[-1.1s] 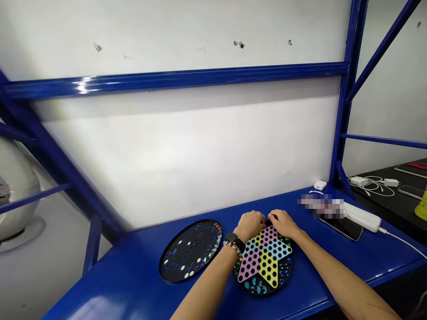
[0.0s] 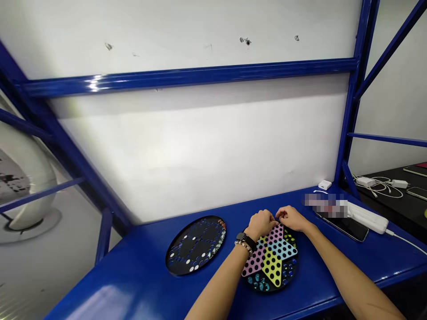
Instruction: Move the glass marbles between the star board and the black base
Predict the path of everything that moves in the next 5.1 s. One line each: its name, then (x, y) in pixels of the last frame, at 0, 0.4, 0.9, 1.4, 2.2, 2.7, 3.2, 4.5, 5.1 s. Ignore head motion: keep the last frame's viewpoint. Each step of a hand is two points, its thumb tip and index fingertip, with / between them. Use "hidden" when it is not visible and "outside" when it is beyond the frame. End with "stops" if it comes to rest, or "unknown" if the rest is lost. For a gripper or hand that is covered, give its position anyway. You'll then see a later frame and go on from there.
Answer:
red glass marbles: (276, 218) (273, 217) (269, 216) (266, 215) (215, 220) (214, 218) (219, 219) stops
left hand: (277, 223)/(274, 226) (278, 222)/(272, 227) (279, 220)/(274, 224) (264, 213)/(260, 221) (215, 220)/(216, 219) (212, 219)/(215, 215) (270, 234)/(277, 229) unknown
right hand: (282, 221)/(276, 220) (282, 220)/(276, 220) (283, 219)/(276, 222) (281, 219)/(276, 222) (280, 220)/(276, 223) (280, 219)/(276, 223) (281, 213)/(277, 215) (288, 205)/(284, 206) (286, 207)/(283, 208)

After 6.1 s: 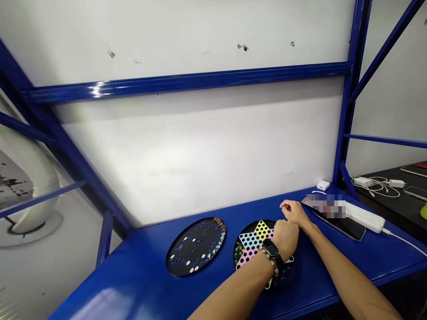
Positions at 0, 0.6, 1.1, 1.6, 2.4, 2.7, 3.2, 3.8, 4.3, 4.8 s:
yellow glass marbles: hidden (263, 226) (204, 258) (205, 261) stops
yellow glass marbles: hidden (289, 245) (289, 245) (289, 245) hidden hidden (288, 243) (292, 227) (296, 226) (286, 228)
left hand: (289, 234)/(292, 238) (260, 229)/(261, 230) (203, 261)/(204, 261) (202, 265)/(204, 249) (248, 263)/(249, 251) (246, 262)/(247, 250) (243, 262)/(244, 251) (281, 263)/(284, 255) (302, 263)/(302, 254) (284, 236)/(286, 230)
right hand: (284, 209)/(280, 210) (284, 209)/(280, 211) (283, 210)/(281, 212) (281, 212)/(278, 213) (294, 243)/(291, 248) (297, 244)/(291, 248) (294, 250)/(292, 251) (291, 225)/(289, 224) (295, 222)/(294, 220) (285, 229)/(284, 230)

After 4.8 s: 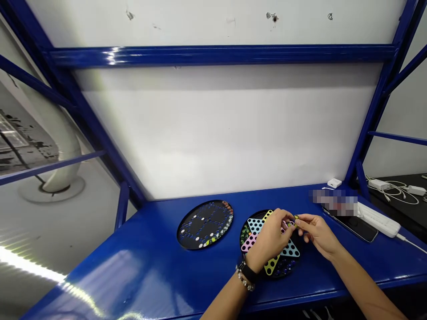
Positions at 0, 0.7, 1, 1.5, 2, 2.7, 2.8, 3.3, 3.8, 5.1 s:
yellow glass marbles: (296, 220) (262, 212) (259, 214) (259, 213) (260, 215) (255, 219) (255, 219) (256, 222) (253, 220) (207, 245)
left hand: (293, 227)/(295, 222) (259, 221)/(262, 207) (257, 218)/(263, 212) (246, 217)/(248, 214) (204, 245)/(208, 243) (249, 235)/(252, 219) (260, 233)/(264, 216) (250, 230)/(259, 226) (253, 220)/(250, 220) (209, 240)/(212, 235)
right hand: (295, 221)/(292, 221) (258, 212)/(258, 214) (257, 210)/(258, 212) (256, 211)/(262, 211) (259, 210)/(264, 211) (255, 217)/(253, 221) (256, 218)/(252, 222) (248, 228)/(246, 230) (247, 230)/(245, 216) (263, 209)/(263, 210)

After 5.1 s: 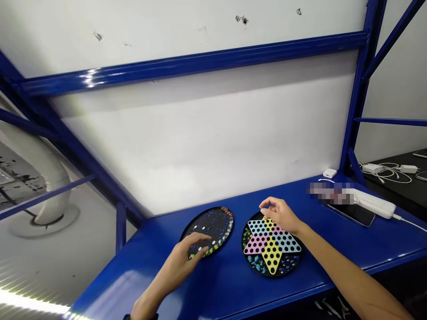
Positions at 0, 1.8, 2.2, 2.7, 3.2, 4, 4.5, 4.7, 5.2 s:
light blue glass marbles: (257, 263) hidden hidden (234, 238) (187, 245) (190, 242) (202, 245) (200, 247) (185, 250)
right hand: (260, 210)/(260, 210) (258, 223)/(260, 220) (260, 223)/(261, 221) (259, 223)/(261, 222) (260, 224)/(262, 225) stops

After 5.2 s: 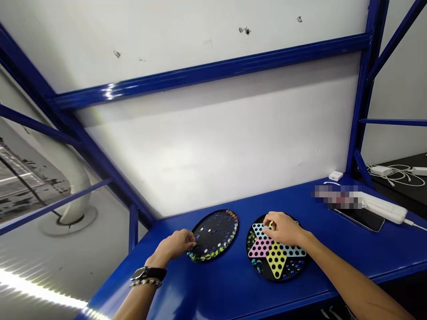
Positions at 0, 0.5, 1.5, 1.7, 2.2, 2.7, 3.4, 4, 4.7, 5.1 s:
light blue glass marbles: (192, 250) (199, 254) stops
left hand: (193, 243)/(193, 244) (200, 246)/(201, 248) (264, 265)/(267, 263) (261, 266)/(265, 263) (235, 237)/(236, 236) (246, 241)/(250, 242) (230, 229)/(229, 231) (279, 258)/(285, 258) (294, 261)/(294, 261) (295, 265)/(295, 265)
right hand: (263, 228)/(265, 229) (263, 228)/(265, 228) (265, 229)/(266, 229) (266, 229)/(267, 229) (265, 228)/(266, 230) (265, 228)/(268, 230) (265, 227)/(267, 229) (269, 217)/(272, 222) (276, 202)/(282, 211) (286, 219)/(292, 227)

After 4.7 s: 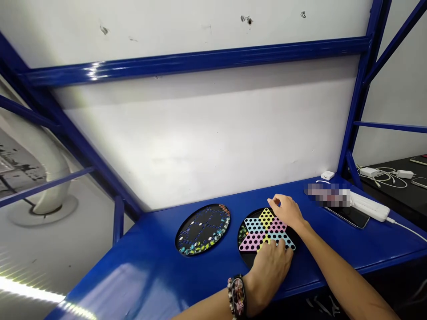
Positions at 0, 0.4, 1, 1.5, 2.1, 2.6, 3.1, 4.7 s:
dark blue glass marbles: hidden hidden hidden hidden hidden (247, 219) (219, 218) hidden
left hand: (283, 257)/(284, 257) (284, 261)/(284, 260) (283, 261)/(281, 264) (281, 258)/(279, 260) (281, 254)/(277, 265) (246, 223)/(250, 223) (222, 216)/(222, 221) unknown
right hand: (269, 199)/(274, 208) (278, 216)/(283, 224) (295, 257)/(291, 259) (291, 257)/(290, 262) (291, 257)/(292, 266) (290, 256)/(286, 260) (289, 255)/(286, 261) (292, 248)/(293, 257)

